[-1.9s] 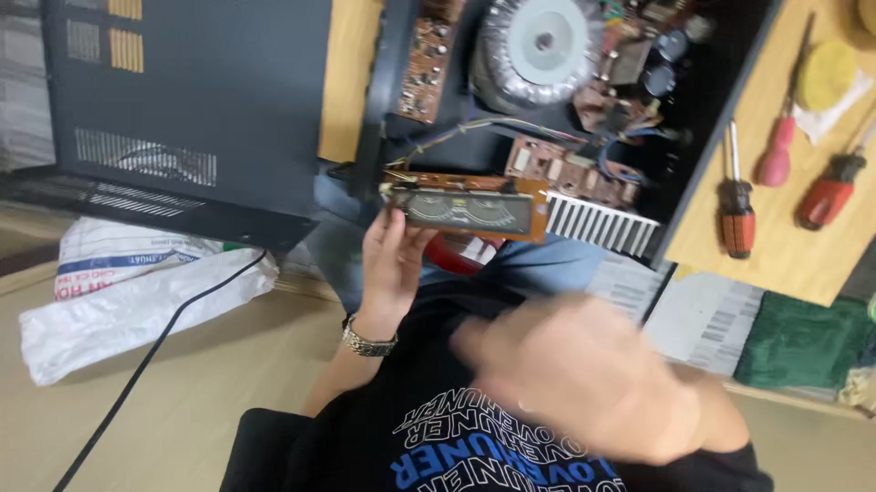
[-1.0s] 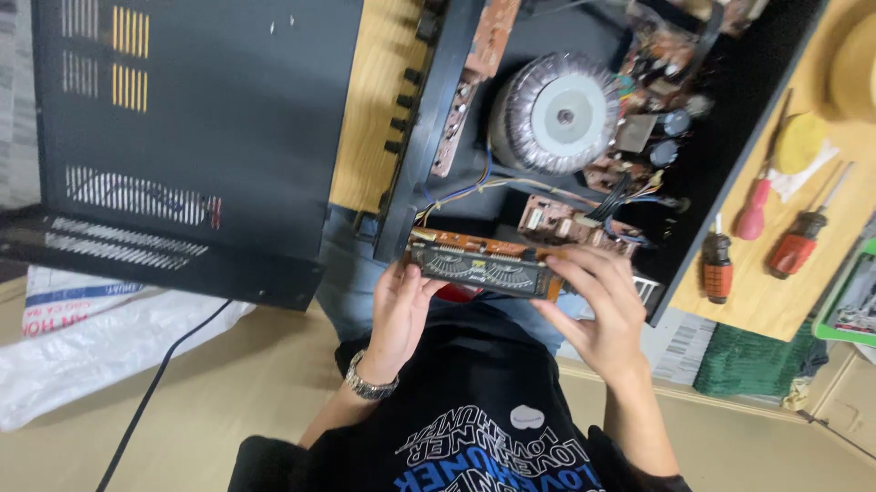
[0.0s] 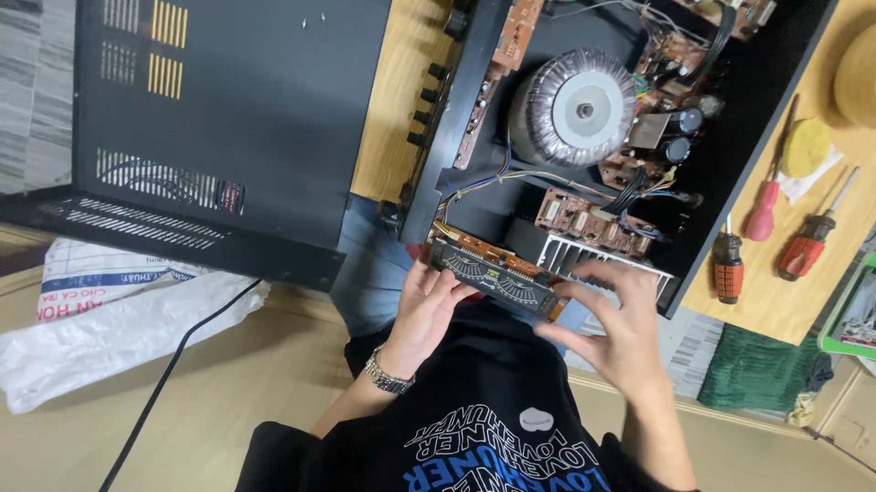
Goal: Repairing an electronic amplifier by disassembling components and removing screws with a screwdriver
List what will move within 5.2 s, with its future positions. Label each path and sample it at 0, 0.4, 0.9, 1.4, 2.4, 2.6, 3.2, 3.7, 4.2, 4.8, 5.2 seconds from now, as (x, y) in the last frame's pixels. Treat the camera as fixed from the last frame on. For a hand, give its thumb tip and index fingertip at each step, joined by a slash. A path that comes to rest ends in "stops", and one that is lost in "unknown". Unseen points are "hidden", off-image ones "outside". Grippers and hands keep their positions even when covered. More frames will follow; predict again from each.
orange circuit board with meter display: (495, 276) (494, 277) (491, 280) (495, 277) (499, 273) (500, 273) (517, 276) (533, 279) (538, 281) (549, 276) (549, 272)
left hand: (449, 277)/(444, 250) (448, 271)/(445, 249) (451, 273)/(448, 256) (449, 272)/(448, 258) (453, 282)/(449, 256) (454, 283)/(450, 257) (477, 287)/(468, 262) (490, 293)/(477, 252) (491, 296)/(485, 253) (441, 256)/(456, 245) (448, 246)/(449, 237)
right hand: (537, 322)/(557, 287) (511, 252)/(508, 250) (508, 259)/(502, 262) (553, 289)/(560, 244) (569, 315)/(573, 282) (572, 314)/(575, 283) (593, 309)/(605, 281) (607, 308)/(619, 281) (606, 318)/(627, 288) (620, 306)/(640, 281) (621, 299)/(644, 274)

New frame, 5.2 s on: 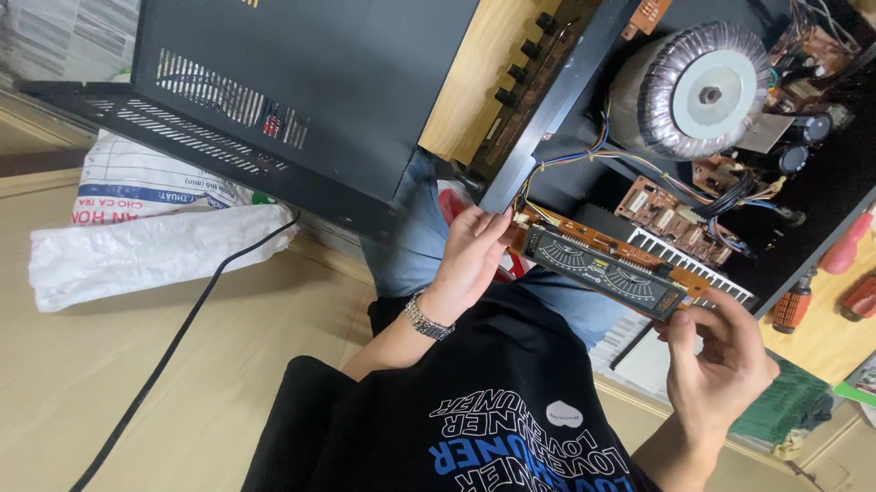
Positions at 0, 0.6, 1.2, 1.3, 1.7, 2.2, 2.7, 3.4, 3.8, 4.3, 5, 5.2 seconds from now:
orange circuit board with meter display: (606, 268) (611, 262) (607, 251) (606, 248) (610, 249) (605, 249) (603, 248) (616, 252) (616, 254) (602, 254) (585, 258) (584, 262)
left hand: (504, 219)/(506, 210) (508, 234)/(514, 206) (500, 224)/(515, 199) (498, 225)/(514, 201) (497, 228)/(514, 202) (493, 221)/(508, 201) (488, 221)/(506, 198) (502, 229)/(507, 207) (539, 200)/(544, 199) (551, 200)/(546, 202) (582, 206)/(557, 196) (577, 209)/(555, 209)
right hand: (678, 312)/(711, 291) (684, 301)/(711, 274) (557, 276)/(605, 187) (560, 267)/(582, 191) (559, 263)/(587, 193) (557, 266)/(586, 194) (558, 267)/(582, 192) (573, 269)/(592, 198) (577, 272)/(581, 207) (578, 255)/(595, 206) (599, 252)/(593, 214) (599, 269)/(597, 227)

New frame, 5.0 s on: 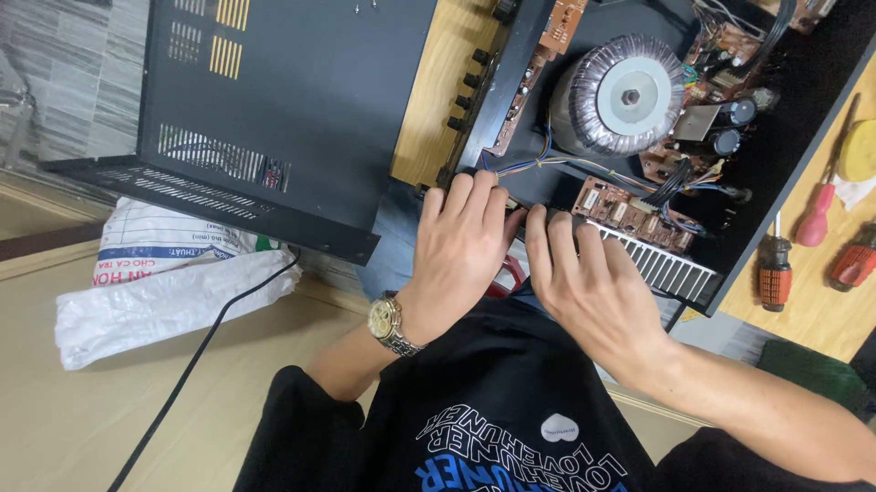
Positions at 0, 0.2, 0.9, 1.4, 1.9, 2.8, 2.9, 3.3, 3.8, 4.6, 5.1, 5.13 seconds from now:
orange circuit board with meter display: (541, 246) (541, 250) (531, 255) (524, 256) (519, 255) (509, 259) (510, 259) (510, 261) (518, 267) (578, 308) (575, 295) (574, 295)
left hand: (526, 199)/(502, 194) (522, 202)/(503, 207) (523, 215)/(517, 192) (527, 216)/(519, 195) (534, 224)/(527, 202) (513, 216)/(509, 195) (519, 214)/(514, 196) (477, 268)/(472, 257) (503, 275)/(519, 270) (505, 286)/(504, 271) (468, 220)/(476, 220) (466, 219)/(474, 219)
right hand: (556, 239)/(539, 205) (559, 255)/(546, 215) (527, 230)/(540, 191) (519, 213)/(510, 199) (521, 218)/(513, 195) (520, 217)/(514, 202) (515, 225)/(511, 207) (517, 220)/(510, 196) (540, 240)/(549, 176) (559, 360)/(598, 284) (550, 342)/(593, 263) (550, 342)/(593, 262)

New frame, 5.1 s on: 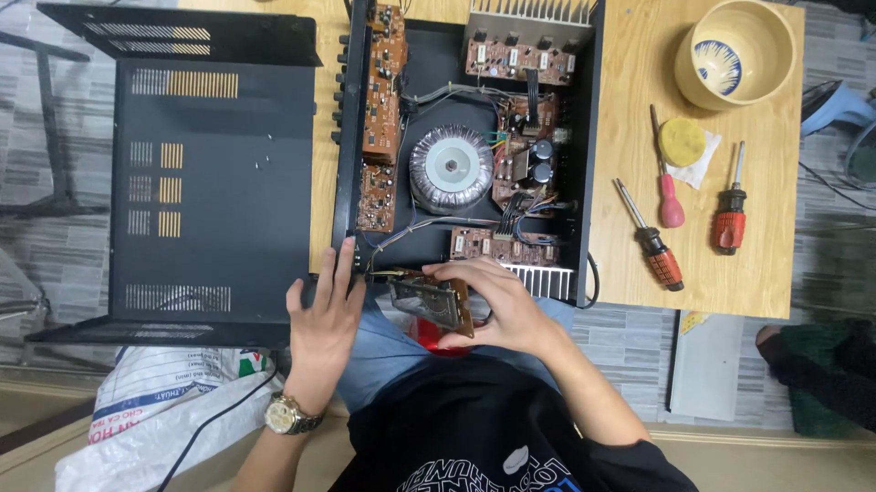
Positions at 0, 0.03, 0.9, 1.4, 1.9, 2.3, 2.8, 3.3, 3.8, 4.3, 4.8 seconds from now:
orange circuit board with meter display: (433, 301) (432, 301) (419, 287) (420, 282) (418, 276) (427, 267) (445, 250) stops
left hand: (354, 280)/(360, 278) (353, 281)/(358, 278) (342, 277)/(347, 273) (359, 291)/(346, 280) (360, 285)/(348, 294) (361, 288)/(350, 284) (364, 285)/(347, 287) stops
right hand: (431, 345)/(434, 272) (430, 345)/(434, 271) (423, 327)/(431, 259) (425, 315)/(434, 248) (427, 314)/(433, 244) (452, 292)/(439, 229) (481, 264)/(462, 209) stops

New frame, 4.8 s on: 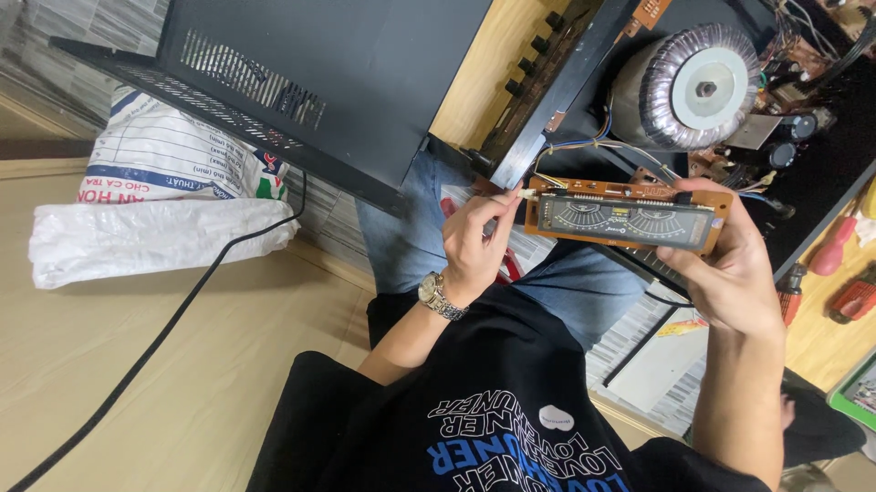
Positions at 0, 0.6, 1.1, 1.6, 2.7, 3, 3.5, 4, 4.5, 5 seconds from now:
orange circuit board with meter display: (624, 219) (621, 220) (618, 217) (613, 216) (529, 210) (485, 187) (512, 208) (516, 226) (474, 188) (482, 167)
red and black screwdriver: (857, 292) (857, 292) (857, 292) (857, 292) (857, 292) (829, 308) (827, 279) (853, 312) (838, 409) (817, 455)
pink-handled screwdriver: (843, 228) (843, 228) (843, 228) (843, 228) (843, 228) (843, 228) (855, 243) (869, 260) (818, 383) (797, 429)
left hand: (517, 197)/(502, 201) (517, 198)/(503, 204) (511, 219)/(489, 210) (512, 223)/(492, 210) (509, 226)/(520, 198) (473, 206)/(487, 191) (496, 225)/(511, 210) (495, 238)/(508, 215) (448, 210)/(458, 184) (454, 190)/(473, 173)
right hand: (663, 260)/(686, 184) (654, 262)/(679, 190) (644, 249)/(674, 189) (642, 233)/(665, 186) outside (852, 332)/(858, 347) (831, 300)/(863, 320) (864, 342)/(872, 348) (841, 421)/(843, 411) (829, 462)/(843, 452)

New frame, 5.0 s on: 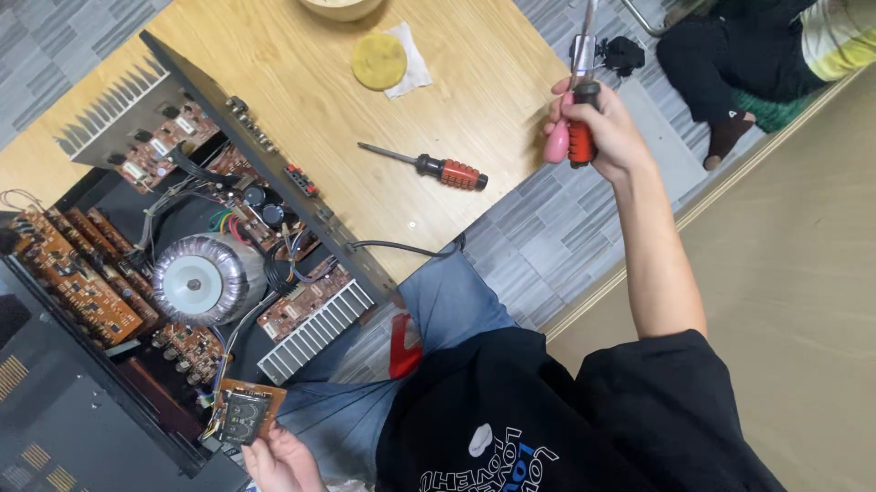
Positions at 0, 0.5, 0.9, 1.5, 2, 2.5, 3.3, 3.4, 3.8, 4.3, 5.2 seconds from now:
orange circuit board with meter display: (246, 413) (239, 413) (263, 382) (283, 380) (301, 365) (301, 365) (319, 375) (318, 374) (324, 392) (328, 398) (152, 402)
red and black screwdriver: (584, 93) (589, 107) (564, 108) (495, 100) (444, 92) (385, 120) (364, 125) (358, 132) (347, 146) (347, 146) hidden
pink-handled screwdriver: (565, 100) (571, 108) (553, 113) (488, 83) (432, 77) (365, 106) (349, 115) (342, 122) (336, 133) (336, 133) hidden
left hand: (256, 438)/(248, 420) (247, 443)/(232, 423) (263, 417)/(251, 398) (275, 418)/(268, 403) (295, 411)/(283, 397) (283, 417)/(282, 401) (286, 416)/(292, 402) (286, 416)/(291, 402) (289, 412)/(289, 399) (293, 416)/(290, 408) (230, 446)/(201, 466)
right hand: (567, 106)/(557, 89) (573, 112)/(569, 95) (547, 117)/(548, 108) (496, 110)/(505, 90) (463, 97)/(468, 67) (416, 106)/(412, 77) (415, 90)/(406, 65) (413, 94)/(401, 68) (420, 71)/(454, 76) (328, 457)/(257, 423) (126, 366)/(127, 354)

